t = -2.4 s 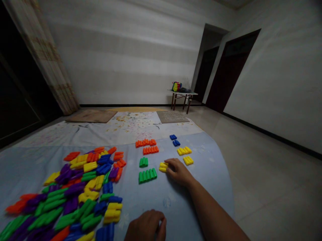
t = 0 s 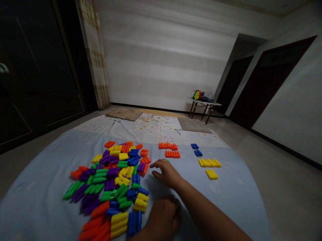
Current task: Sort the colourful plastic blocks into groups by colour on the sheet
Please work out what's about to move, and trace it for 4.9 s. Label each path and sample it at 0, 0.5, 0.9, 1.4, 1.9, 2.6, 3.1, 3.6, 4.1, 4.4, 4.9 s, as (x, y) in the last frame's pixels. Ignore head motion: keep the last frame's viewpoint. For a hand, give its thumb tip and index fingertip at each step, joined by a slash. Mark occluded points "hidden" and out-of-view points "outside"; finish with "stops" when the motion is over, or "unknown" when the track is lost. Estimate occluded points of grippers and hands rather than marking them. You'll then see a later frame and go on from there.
purple block: (141, 167) (143, 171) (160, 158) (188, 166) (189, 169) (191, 178) (191, 180) (188, 183) (169, 199) stops
yellow three-peg block: (119, 224) (119, 224) (119, 224) (119, 224) (119, 224) (119, 224) (119, 224) (119, 224) (119, 224) (119, 224) (124, 209)
right hand: (155, 173)/(150, 168) (144, 175)/(139, 170) (162, 159)/(158, 155) (189, 169)/(185, 163) (190, 172)/(187, 167) (190, 184)/(190, 173) (194, 187)/(190, 173) (190, 187)/(188, 174) (172, 209)/(168, 191) (165, 208)/(162, 188) outside/(89, 214)

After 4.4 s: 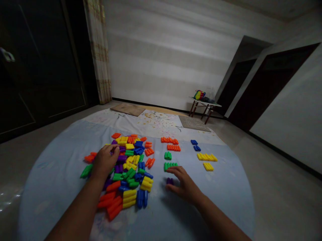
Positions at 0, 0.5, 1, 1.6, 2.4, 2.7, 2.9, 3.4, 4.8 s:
small orange block: hidden hidden hidden hidden (123, 168) (126, 157) (126, 157) (126, 159) (184, 144)
yellow three-peg block: (129, 198) (132, 187) (135, 178) stops
yellow two-peg block: (147, 183) (147, 183) (145, 177) (143, 171) (147, 170) stops
left hand: (118, 148)/(119, 147) (98, 150)/(102, 149) (100, 151)/(103, 150) (104, 151)/(107, 152) (110, 151)/(113, 151) (116, 152)/(118, 151) (117, 151)/(118, 151) (122, 153)/(122, 151) (136, 159)/(135, 155)
right hand: (167, 188)/(165, 173) (105, 218)/(105, 188) (127, 168)/(130, 153) (144, 180)/(142, 165) (113, 194)/(116, 181) (121, 174)/(121, 165) (128, 166)/(127, 160) (129, 160)/(128, 158) (186, 147)/(186, 145)

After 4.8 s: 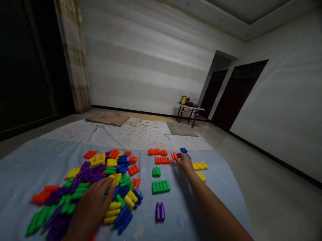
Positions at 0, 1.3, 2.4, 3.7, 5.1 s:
small orange block: (175, 156) (167, 152) stops
orange three-peg block: (134, 170) (134, 170) (134, 169) (171, 162) (171, 162)
orange two-peg block: (133, 159) (133, 159) (133, 159) (133, 159) (140, 166)
left hand: (115, 187)/(115, 180) (110, 186)/(111, 180) (112, 186)/(113, 186) stops
right hand: (177, 158)/(177, 156) (165, 154)/(164, 151) (140, 168)/(139, 162) (146, 164)/(143, 160) (137, 169)/(142, 162)

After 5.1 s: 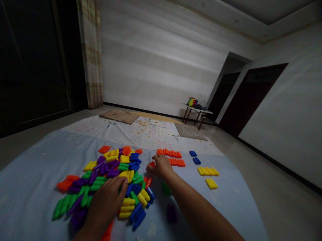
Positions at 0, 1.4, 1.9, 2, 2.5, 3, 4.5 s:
orange two-peg block: (151, 165) (165, 150) stops
yellow three-peg block: (127, 208) (127, 208) (127, 208) (127, 208) (127, 208) (127, 210) (192, 186)
left hand: (127, 182)/(127, 182) (126, 183)/(127, 182) (126, 182)/(127, 183) (126, 182)/(127, 183) (124, 181)/(124, 181) (128, 183)/(128, 182) (150, 207)/(154, 199)
right hand: (149, 167)/(153, 160) (168, 152)/(163, 146) (169, 153)/(164, 147) (168, 153)/(163, 147) (142, 199)/(138, 189) (125, 219)/(127, 198) (192, 192)/(189, 179)

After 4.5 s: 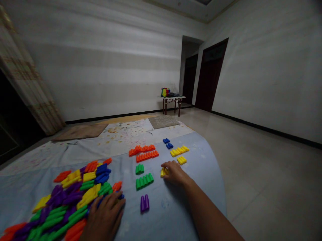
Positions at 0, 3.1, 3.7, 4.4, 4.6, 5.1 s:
yellow three-peg block: (165, 172) (181, 160) (182, 161) stops
left hand: (121, 212)/(126, 202) (138, 211)/(140, 209) (135, 211)/(138, 209) (98, 201)/(101, 198) (94, 201)/(98, 198) (87, 203)/(91, 199)
right hand: (164, 178)/(161, 167) (175, 167)/(178, 156) (178, 164)/(179, 158) (144, 216)/(140, 198) (148, 214)/(141, 201) (111, 220)/(111, 204)

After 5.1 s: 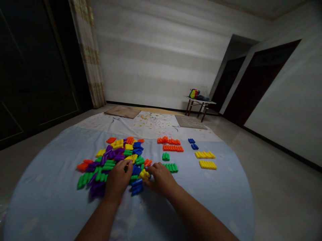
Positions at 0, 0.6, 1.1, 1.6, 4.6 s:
yellow two-peg block: (145, 175) (154, 179) (153, 187) (184, 165) (212, 151)
left hand: (132, 163)/(133, 162) (133, 163)/(134, 163) (134, 163)/(135, 164) (139, 164)/(138, 164) unknown
right hand: (146, 183)/(146, 172) (158, 182)/(149, 176) (148, 194)/(153, 180) (185, 170)/(181, 159) (211, 152)/(212, 149)

